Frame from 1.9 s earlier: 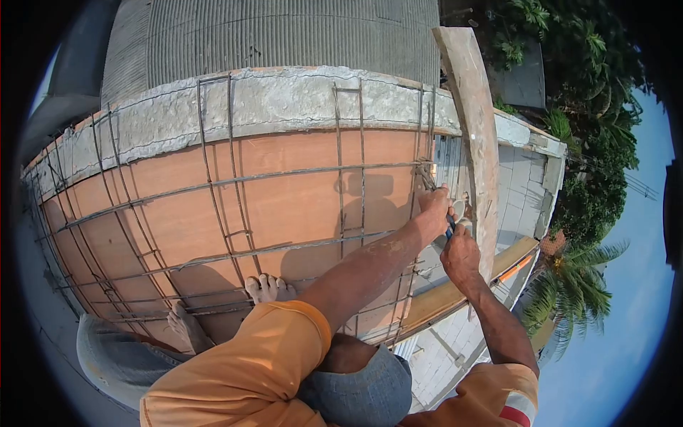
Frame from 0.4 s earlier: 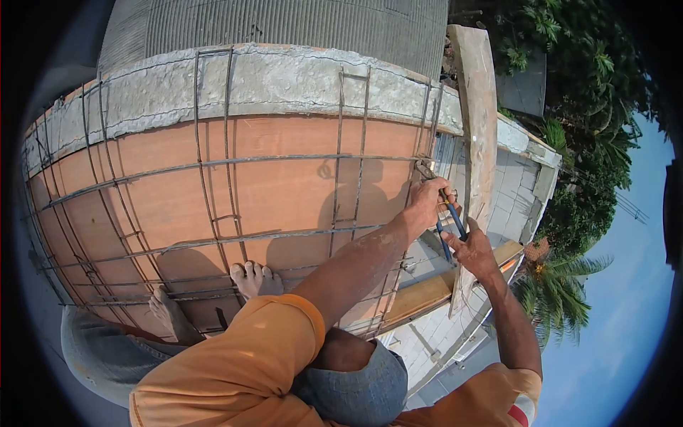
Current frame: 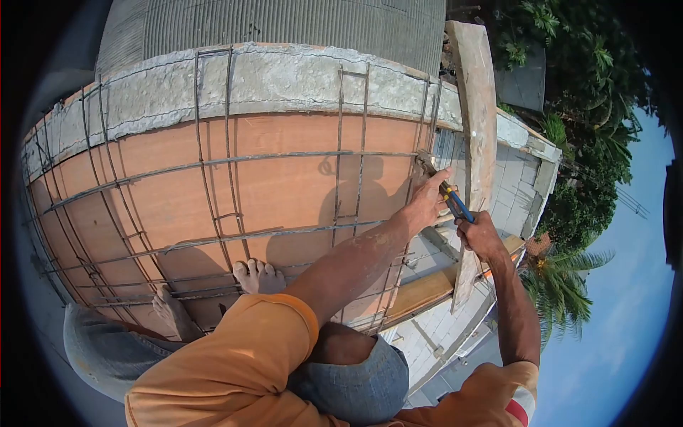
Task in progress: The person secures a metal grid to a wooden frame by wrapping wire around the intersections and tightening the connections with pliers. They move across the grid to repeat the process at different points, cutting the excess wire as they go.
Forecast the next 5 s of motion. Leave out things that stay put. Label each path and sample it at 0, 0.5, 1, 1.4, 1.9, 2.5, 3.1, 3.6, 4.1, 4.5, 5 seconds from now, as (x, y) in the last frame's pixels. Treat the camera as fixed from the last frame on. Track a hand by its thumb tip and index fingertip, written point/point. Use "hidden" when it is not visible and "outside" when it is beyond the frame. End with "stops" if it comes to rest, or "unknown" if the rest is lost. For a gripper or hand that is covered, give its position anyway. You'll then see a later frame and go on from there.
blue-handled pliers: (446, 190) (446, 197) (447, 188) (445, 196) (443, 196) (435, 203) (358, 213) (269, 189) (200, 182) (176, 179) (189, 154)
left hand: (449, 167)/(449, 175) (452, 171)/(450, 177) (453, 168)/(451, 175) (448, 173)/(446, 175) (443, 170)/(442, 174) (440, 178)/(437, 186) (362, 196)/(366, 193) (256, 178)/(257, 163) (196, 184)/(204, 186) (166, 180)/(174, 186) unknown
right hand: (458, 223)/(461, 222) (447, 227)/(455, 222) (467, 217)/(472, 215) (451, 224)/(452, 223) (451, 225)/(446, 223) (435, 237)/(425, 229) (355, 256)/(352, 227) (274, 236)/(267, 224) (218, 226)/(204, 192) (180, 225)/(175, 203) (192, 202)/(192, 170)

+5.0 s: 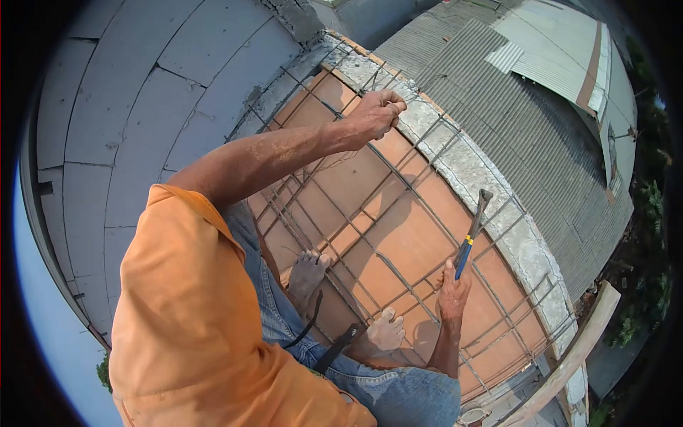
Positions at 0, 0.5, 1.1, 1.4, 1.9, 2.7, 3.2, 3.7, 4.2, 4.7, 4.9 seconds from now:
blue-handled pliers: (470, 238) (442, 249) (438, 259) (441, 256) (434, 256) stops
short piece of tie wire: hidden hidden hidden (314, 93) (359, 102) (387, 79) (376, 100) (306, 75) (297, 85) (300, 84) (304, 83)
left hand: (403, 105)/(401, 111) (307, 119)/(308, 128) (318, 93)/(323, 97) (311, 96)/(317, 100) (343, 115)/(357, 134) (300, 98)/(304, 102) (298, 82)/(299, 87) (290, 84)/(294, 82) (290, 84)/(295, 84) stops
right hand: (449, 260)/(460, 246) (433, 274)/(455, 249) (427, 284)/(450, 259) (426, 282)/(451, 257) (414, 187)/(429, 172) (393, 74)/(392, 84) (379, 103)/(383, 105) (317, 75)/(318, 75) (304, 84)/(304, 82) (304, 82)/(304, 81) (309, 78)/(312, 77)

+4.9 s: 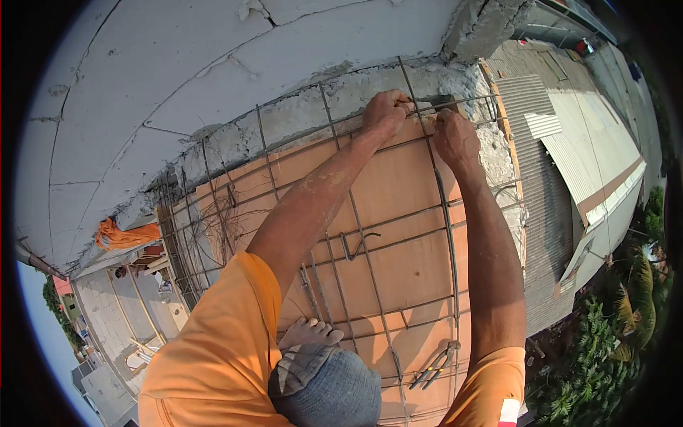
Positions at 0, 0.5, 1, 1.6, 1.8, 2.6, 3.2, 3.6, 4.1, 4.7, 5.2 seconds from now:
blue-handled pliers: (435, 365) (435, 365) (435, 365) (435, 365) (435, 365) (435, 365) (436, 366) (461, 368) (508, 148) (473, 119) (467, 127)
left hand: (410, 103)/(408, 102) (416, 105)/(417, 100) (420, 115)/(422, 99) (416, 107)/(419, 104) (416, 107)/(419, 103) (420, 106)/(421, 100) (421, 104)/(419, 96) (422, 105)/(422, 100) (419, 105)/(419, 100) (418, 109)/(418, 102) (413, 108)/(417, 101)
right hand: (439, 119)/(439, 118) (437, 113)/(440, 115) (429, 113)/(425, 112) (438, 97)/(437, 93) (437, 111)/(438, 106) (496, 286)/(497, 276) (416, 381)/(434, 378) (451, 393)/(456, 386) (540, 189)/(544, 180) (507, 146)/(503, 132) (497, 140)/(498, 135)

